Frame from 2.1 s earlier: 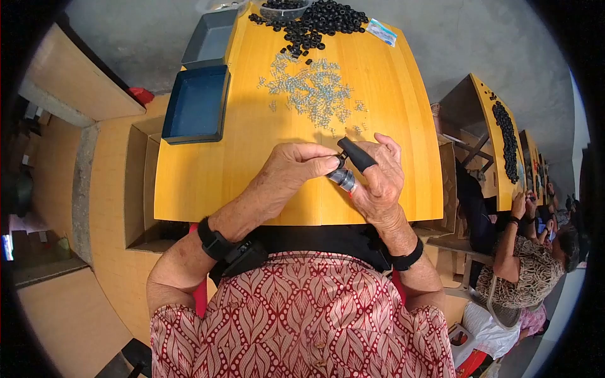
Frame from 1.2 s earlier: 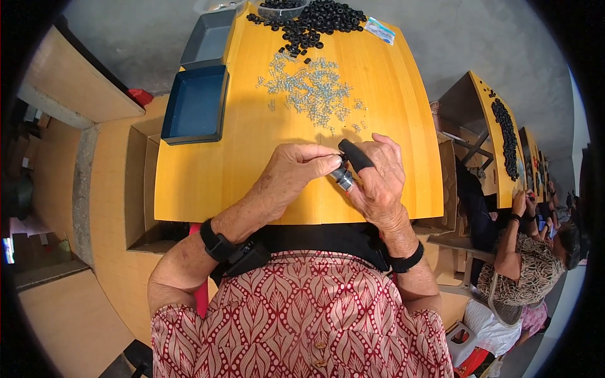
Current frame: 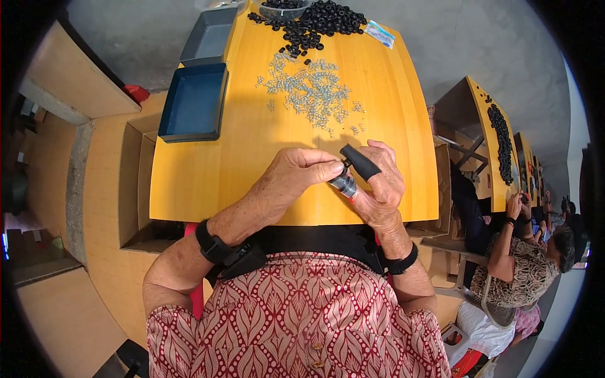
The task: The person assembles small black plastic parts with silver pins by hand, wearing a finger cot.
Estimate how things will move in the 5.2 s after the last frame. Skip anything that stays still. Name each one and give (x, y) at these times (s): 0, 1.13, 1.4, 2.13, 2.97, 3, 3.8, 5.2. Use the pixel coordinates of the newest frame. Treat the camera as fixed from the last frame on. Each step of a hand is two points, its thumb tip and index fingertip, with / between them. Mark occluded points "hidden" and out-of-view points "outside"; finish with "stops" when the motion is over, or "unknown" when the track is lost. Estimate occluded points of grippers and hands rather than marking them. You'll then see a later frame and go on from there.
small black plastic ring: (345, 165) (341, 166) (340, 168) (342, 169) (344, 170) (344, 170) (344, 170) (329, 153)
left hand: (339, 167)/(346, 171) (334, 164)/(332, 167) (334, 169)/(335, 174) (335, 163)/(334, 173) (338, 172)/(340, 170) (337, 172)/(339, 171) (335, 167)/(342, 168) (327, 156)/(332, 149)
right hand: (339, 172)/(348, 153) (338, 176)/(349, 161) (337, 176)/(347, 157) (334, 175)/(349, 161) (343, 179)/(354, 156) (343, 180)/(353, 156) (354, 186)/(351, 159) (336, 177)/(342, 158)

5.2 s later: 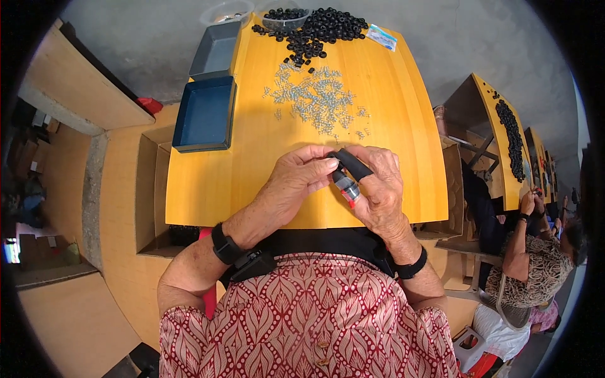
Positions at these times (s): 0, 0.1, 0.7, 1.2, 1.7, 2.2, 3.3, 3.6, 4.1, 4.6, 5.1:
small black plastic ring: (334, 158) (333, 158) (333, 157) (335, 160) (335, 164) (336, 163) (344, 168) (343, 170) stops
left hand: (331, 160)/(337, 153) (331, 160)/(336, 153) (332, 162)/(335, 154) (333, 164)/(338, 157) (334, 171)/(338, 161) (335, 173)/(340, 162) (341, 173)/(347, 166) (341, 177)/(347, 168) (338, 174)/(340, 164) stops
right hand: (342, 180)/(346, 162) (342, 179)/(346, 161) (346, 180)/(354, 166) (349, 182)/(360, 171) (349, 189)/(358, 181) (347, 186)/(360, 181) (358, 177)/(364, 161) (363, 180)/(369, 172) (357, 181)/(362, 171) (360, 180)/(366, 174) (359, 188)/(365, 179)

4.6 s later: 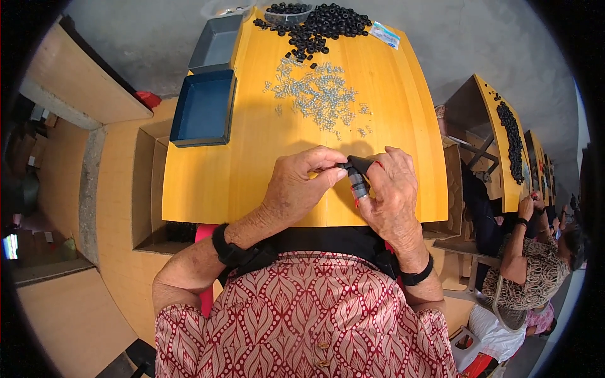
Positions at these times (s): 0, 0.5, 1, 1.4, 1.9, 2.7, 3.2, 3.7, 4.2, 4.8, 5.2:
small black plastic ring: (342, 166) (342, 168) (347, 170) (347, 168) (343, 165) (350, 172) (345, 167) (344, 168) (347, 165) (346, 148) (342, 145)
left hand: (340, 173)/(341, 164) (339, 173)/(340, 165) (343, 173)/(346, 169) (340, 168)/(346, 163) (337, 164)/(342, 160) (344, 173)/(350, 170) (340, 165)/(345, 163) (340, 168)/(346, 167) (342, 166)/(345, 164) (339, 153)/(345, 149) (337, 148)/(343, 142)
right hand: (361, 179)/(368, 172) (361, 186)/(367, 177) (361, 184)/(369, 171) (356, 176)/(356, 157) (350, 181)/(356, 155) (366, 183)/(369, 162) (345, 183)/(352, 162) (343, 186)/(350, 160) (353, 186)/(357, 165) (362, 163)/(369, 154) (367, 167)/(371, 152)

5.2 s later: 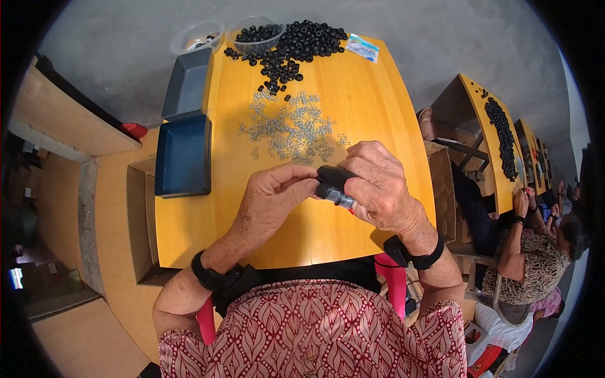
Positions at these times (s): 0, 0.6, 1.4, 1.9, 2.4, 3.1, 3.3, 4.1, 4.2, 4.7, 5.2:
small black plastic ring: (318, 180) (323, 171) (323, 163) (322, 164) (321, 164) (323, 167) (324, 168) stops
left hand: (313, 184)/(320, 175) (316, 172)/(321, 166) (316, 167)/(324, 157) (319, 171)/(323, 158) (318, 168)/(322, 155) (318, 169)/(323, 158) (320, 171)/(325, 160) (320, 175)/(325, 167) stops
right hand: (344, 199)/(346, 185) (331, 182)/(339, 164) (345, 171)/(340, 154) (340, 175)/(338, 157) (347, 169)/(347, 152) (345, 175)/(344, 157) (343, 177)/(343, 158) (343, 187)/(351, 181) (344, 183)/(351, 178) (341, 189)/(335, 171) (333, 184)/(336, 166)

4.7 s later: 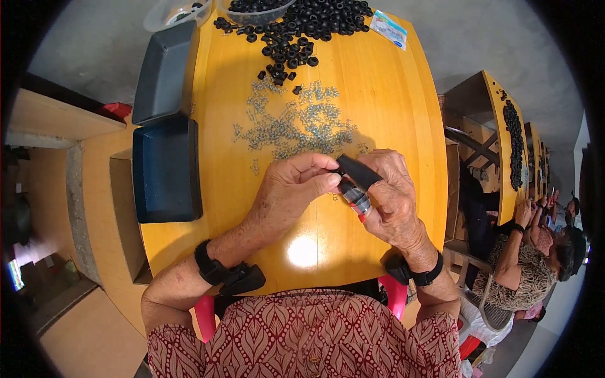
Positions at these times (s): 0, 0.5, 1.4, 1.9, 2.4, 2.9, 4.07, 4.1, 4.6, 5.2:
left hand: (335, 178)/(340, 170) (333, 176)/(340, 167) (333, 175)/(339, 169) (329, 171)/(336, 167) (328, 170)/(333, 164) (330, 171)/(337, 162) (335, 180)/(338, 156) (336, 181)/(338, 156) (337, 182)/(341, 158) (336, 183)/(340, 170)
right hand: (353, 193)/(350, 174) (347, 188)/(352, 170) (350, 192)/(355, 175) (348, 189)/(356, 177) (346, 185)/(359, 172) (345, 184)/(359, 181) (349, 190)/(358, 168) (349, 190)/(358, 168) (349, 194)/(358, 168) (351, 195)/(367, 193)

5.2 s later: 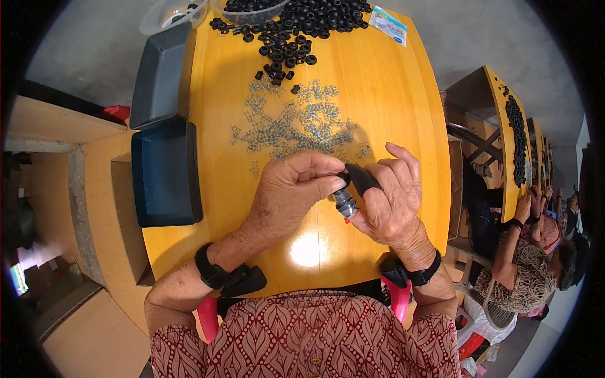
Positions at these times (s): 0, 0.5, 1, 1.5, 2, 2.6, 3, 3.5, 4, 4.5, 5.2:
small black plastic ring: (344, 179) (348, 180) (345, 178) (348, 184) (341, 183) (414, 145) (413, 155) (438, 149) (434, 146) (390, 155) (374, 164)
small blue and white packet: (389, 26) (389, 26) (389, 26) (389, 26) (389, 26) (389, 26) (385, 29) (390, 23) (423, 102) (384, 160) (363, 176)
left hand: (336, 183)/(339, 170) (334, 172)/(341, 153) (341, 175)/(341, 154) (340, 173)/(345, 161) (335, 179)/(335, 160) (389, 45)/(383, 36) (373, 33)/(370, 31) (375, 24)/(373, 20) (401, 103)/(400, 98) (380, 148)/(382, 147) (364, 169)/(365, 161)
right hand: (351, 195)/(367, 193) (350, 186)/(366, 174) (349, 189)/(359, 177) (352, 191)/(366, 178) (350, 199)/(365, 191) (417, 155)/(432, 150) (417, 164)/(431, 161) (432, 155)/(449, 142) (430, 154)/(449, 148) (401, 166)/(411, 158) (387, 175)/(388, 162)

